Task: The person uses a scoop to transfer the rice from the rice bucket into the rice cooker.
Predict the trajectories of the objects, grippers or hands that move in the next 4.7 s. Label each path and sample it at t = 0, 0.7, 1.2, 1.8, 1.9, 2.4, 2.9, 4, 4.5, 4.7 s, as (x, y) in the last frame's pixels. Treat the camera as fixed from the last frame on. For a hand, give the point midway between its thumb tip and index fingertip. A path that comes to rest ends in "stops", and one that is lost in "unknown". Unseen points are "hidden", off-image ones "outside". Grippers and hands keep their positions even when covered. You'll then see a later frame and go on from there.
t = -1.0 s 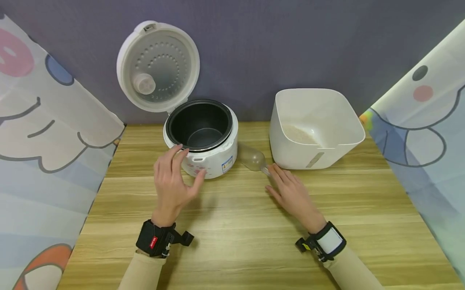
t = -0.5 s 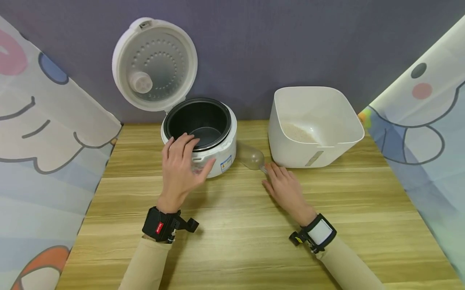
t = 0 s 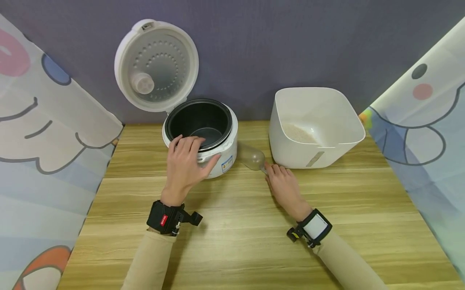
clear plastic scoop: (255, 160) (255, 160) (260, 157) (260, 146) (261, 145) (270, 130) (292, 112) (322, 99) (317, 104) (316, 105)
right hand: (267, 171) (269, 170) (272, 171) (272, 163) (272, 163) (277, 158) (306, 140) (350, 109) (348, 102) (344, 99)

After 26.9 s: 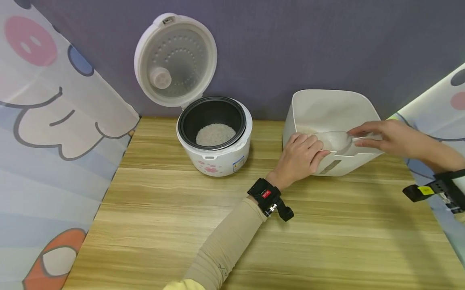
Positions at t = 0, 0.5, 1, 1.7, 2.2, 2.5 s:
clear plastic scoop: hidden (334, 138) (333, 132) (337, 127) (329, 107) (309, 102)

